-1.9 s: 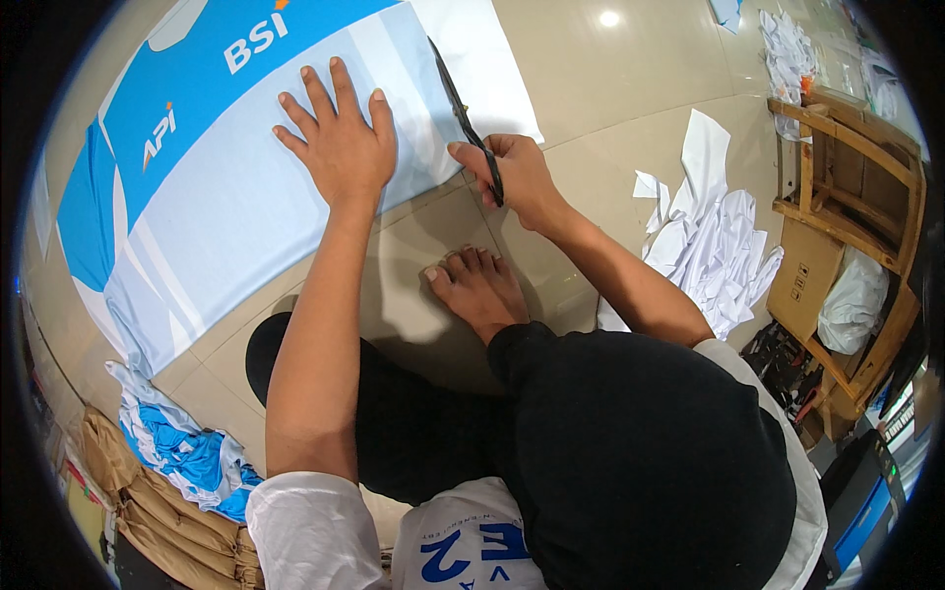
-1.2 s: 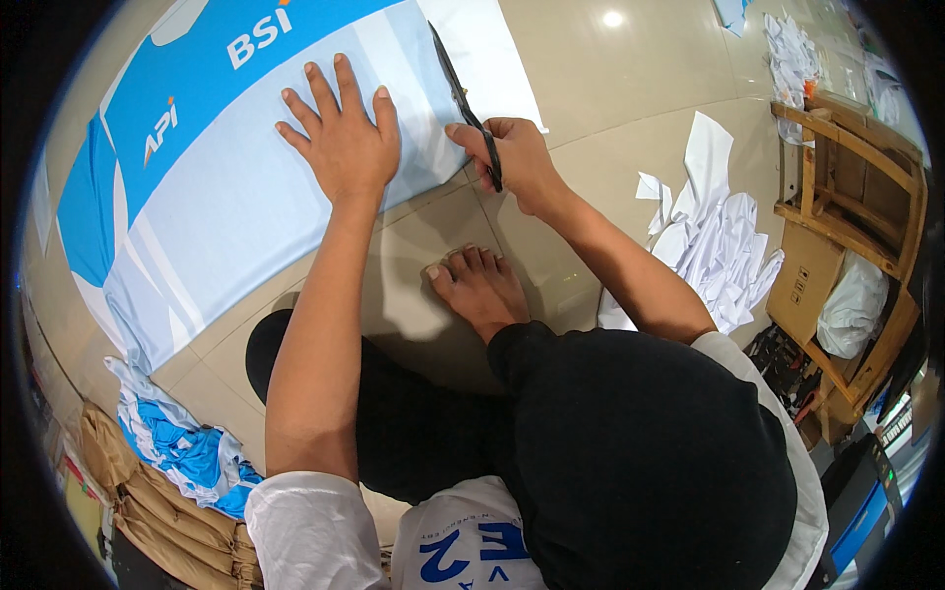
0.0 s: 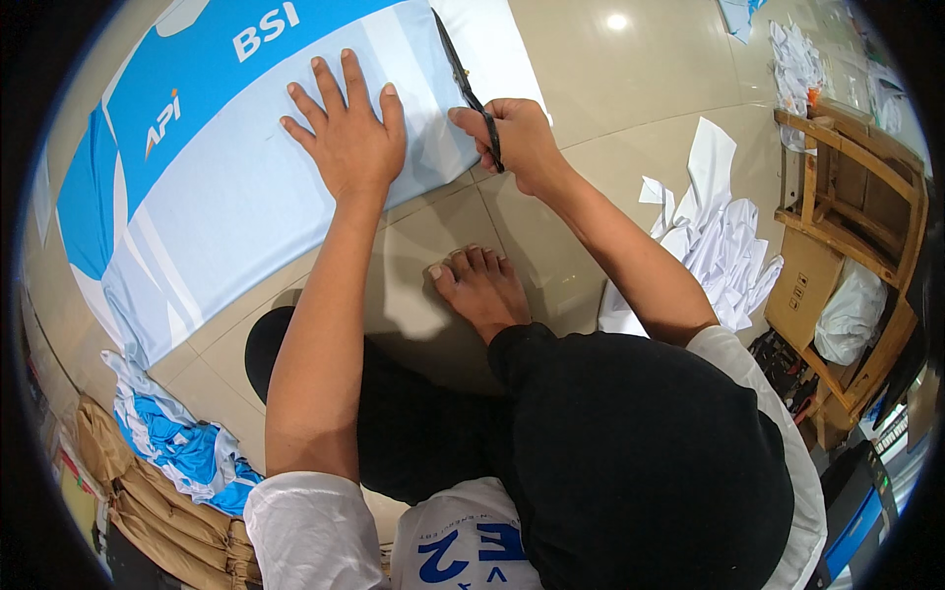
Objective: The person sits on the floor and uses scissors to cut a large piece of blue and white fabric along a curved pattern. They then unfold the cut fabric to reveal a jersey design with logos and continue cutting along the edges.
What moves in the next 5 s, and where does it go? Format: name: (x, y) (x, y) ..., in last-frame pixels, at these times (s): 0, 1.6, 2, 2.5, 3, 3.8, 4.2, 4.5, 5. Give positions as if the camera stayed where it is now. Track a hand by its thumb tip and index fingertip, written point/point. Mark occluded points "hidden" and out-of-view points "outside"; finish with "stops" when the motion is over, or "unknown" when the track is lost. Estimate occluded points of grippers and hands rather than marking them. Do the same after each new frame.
black scissors: (471, 96) (507, 55) (525, 23) (509, 15) stops
right hand: (451, 115)/(481, 140) (499, 76)/(537, 94) (537, 46)/(567, 53) (528, 40)/(564, 39) stops

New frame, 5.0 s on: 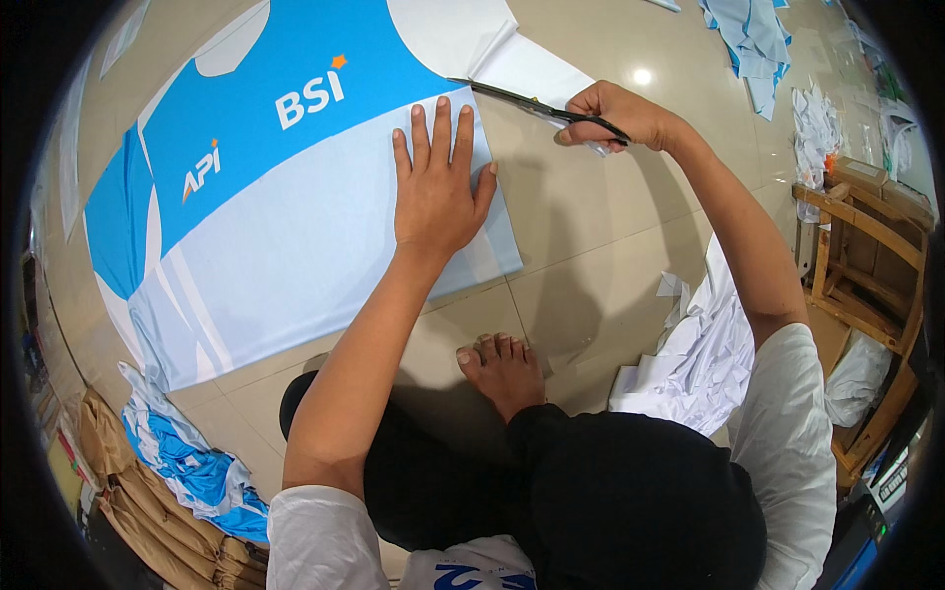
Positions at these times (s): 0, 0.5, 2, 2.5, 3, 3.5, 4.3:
black scissors: (545, 109) (543, 110) (523, 115) (520, 119) (513, 124) (501, 118) (493, 125)
right hand: (564, 140)/(599, 136) (562, 140)/(600, 135) (536, 144)/(573, 144) (533, 151)/(566, 153) (525, 154)/(556, 161) (508, 147)/(534, 156) (498, 155)/(524, 164)

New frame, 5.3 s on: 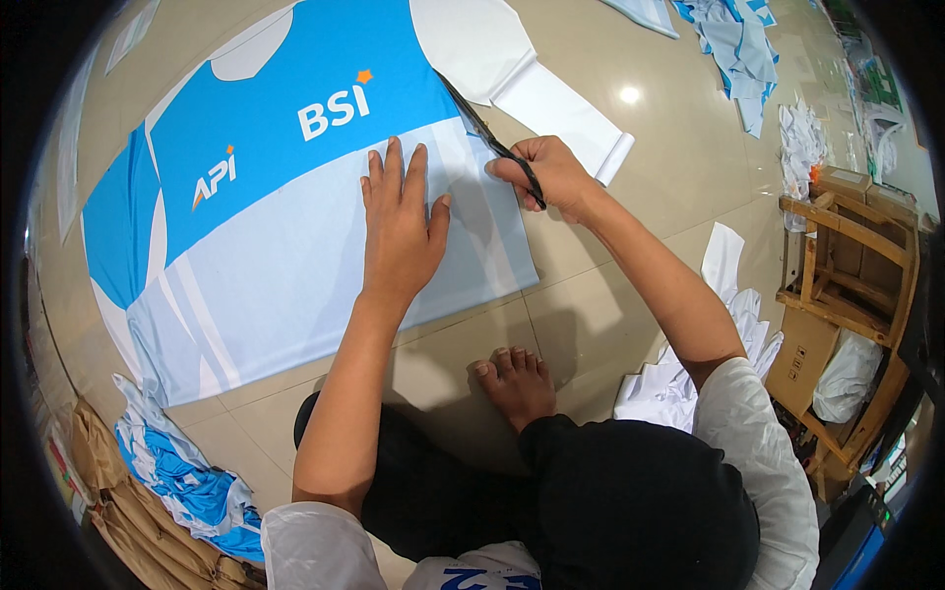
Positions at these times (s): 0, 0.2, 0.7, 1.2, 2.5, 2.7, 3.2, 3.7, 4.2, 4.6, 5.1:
black scissors: (495, 142) (491, 142) (480, 129) (477, 132) (457, 117) (454, 111) (451, 108) (449, 111) (440, 91) stops
right hand: (492, 169)/(517, 181) (488, 171)/(515, 184) (473, 155)/(499, 170) (468, 158)/(494, 172) (447, 142)/(470, 156) (441, 132)/(464, 149) (438, 132)/(461, 146) (439, 134)/(459, 148) (424, 107)/(445, 124) (422, 111)/(441, 125) (415, 105)/(436, 121)

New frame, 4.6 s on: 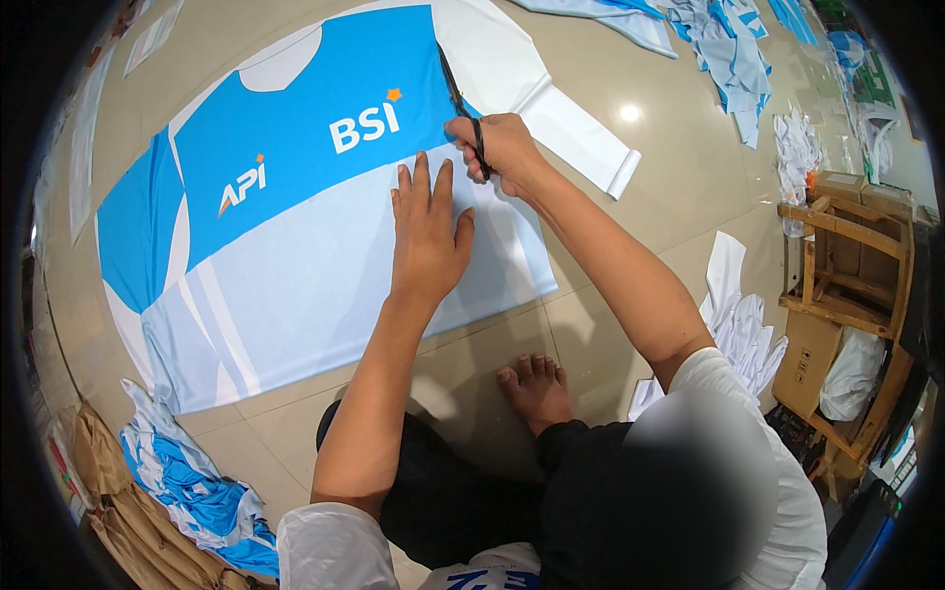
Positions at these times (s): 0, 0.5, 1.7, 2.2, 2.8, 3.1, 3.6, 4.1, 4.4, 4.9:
black scissors: (462, 111) (459, 108) (451, 91) (449, 86) (447, 74) (445, 71) (445, 67) (444, 62) (444, 60) (442, 53)
right hand: (448, 128)/(466, 143) (442, 123)/(461, 138) (430, 101)/(447, 120) (430, 98)/(443, 114) (428, 84)/(440, 100) (425, 81)/(437, 96) (424, 76)/(437, 90) (422, 71)/(436, 83) (422, 70)/(436, 84) (421, 61)/(434, 76)

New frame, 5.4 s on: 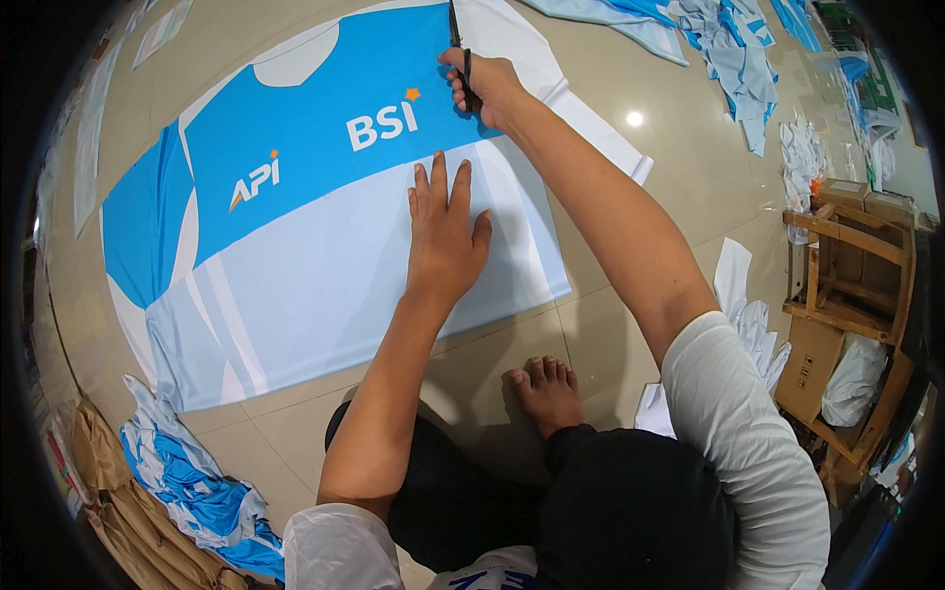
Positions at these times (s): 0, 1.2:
right hand: (439, 60)/(452, 76) (435, 44)/(446, 56)

